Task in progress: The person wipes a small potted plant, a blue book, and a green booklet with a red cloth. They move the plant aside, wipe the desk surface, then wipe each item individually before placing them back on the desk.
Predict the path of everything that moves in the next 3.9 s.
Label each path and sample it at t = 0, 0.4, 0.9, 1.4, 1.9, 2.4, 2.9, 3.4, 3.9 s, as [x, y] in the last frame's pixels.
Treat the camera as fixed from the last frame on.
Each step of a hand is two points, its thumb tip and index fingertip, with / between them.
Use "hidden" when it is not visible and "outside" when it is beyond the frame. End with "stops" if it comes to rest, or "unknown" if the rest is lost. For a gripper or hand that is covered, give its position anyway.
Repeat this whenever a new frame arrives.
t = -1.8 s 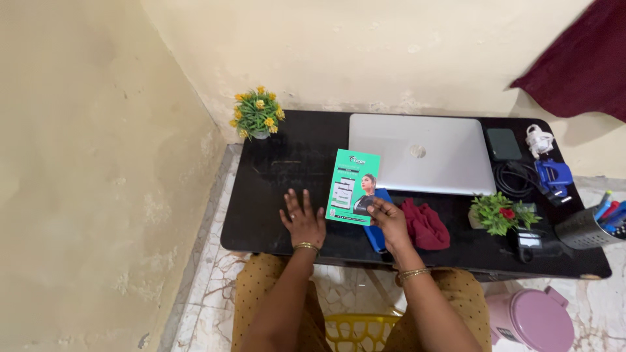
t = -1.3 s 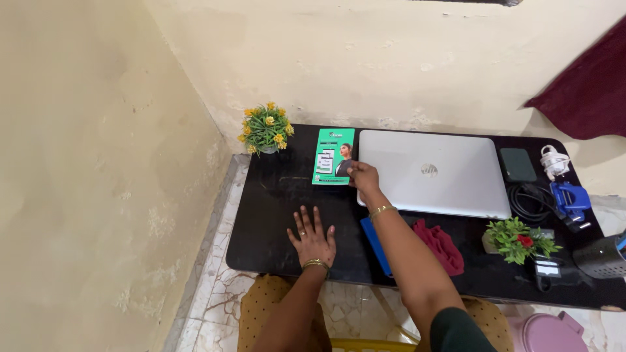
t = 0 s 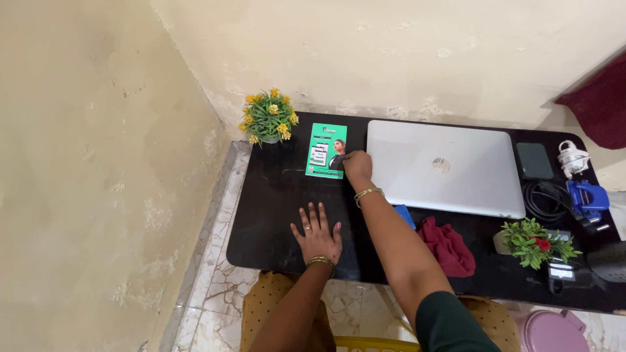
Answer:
small blue book: [404, 217] [404, 217] [414, 246] [433, 266] [506, 317] [421, 313] [385, 261] [381, 255] [374, 251]
red cloth: [448, 248] [448, 248] [448, 248] [448, 248] [448, 248] [446, 250] [419, 236] [389, 238] [419, 230]
left hand: [337, 223]/[318, 204] [336, 223]/[318, 204] [331, 224]/[313, 205] [331, 225]/[314, 206] [347, 229]/[345, 218] [350, 240]/[344, 233] [347, 233]/[342, 228] [356, 250]/[357, 236] [343, 236]/[342, 225]
right hand: [344, 161]/[346, 157] [376, 169]/[378, 162] [380, 251]/[415, 224] [389, 243]/[404, 230] [402, 232]/[401, 230] [426, 253]/[453, 230] [429, 236]/[440, 230] [359, 251]/[363, 226] [431, 232]/[435, 223]

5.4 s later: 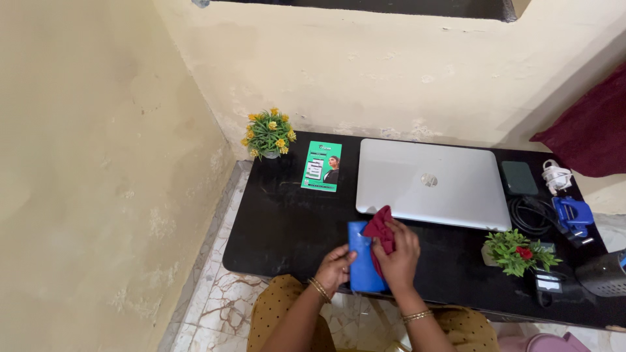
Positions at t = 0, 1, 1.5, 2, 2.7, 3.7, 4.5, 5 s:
small blue book: [366, 256] [344, 231] [346, 227] [360, 242] [356, 232] [345, 237] [334, 232] [343, 236]
red cloth: [380, 233] [354, 245] [348, 241] [360, 232] [402, 241] [402, 241] [420, 237] [414, 219]
left hand: [355, 253]/[359, 248] [334, 234]/[340, 228] [331, 233]/[335, 226] [347, 244]/[348, 231] [335, 227]/[345, 224] [336, 236]/[351, 236] [324, 226]/[345, 235] [325, 222]/[345, 227]
right hand: [374, 240]/[385, 224] [352, 255]/[359, 235] [347, 256]/[353, 235] [358, 246]/[366, 226] [380, 232]/[369, 233] [367, 241]/[360, 240] [395, 250]/[417, 219] [412, 233]/[420, 226]

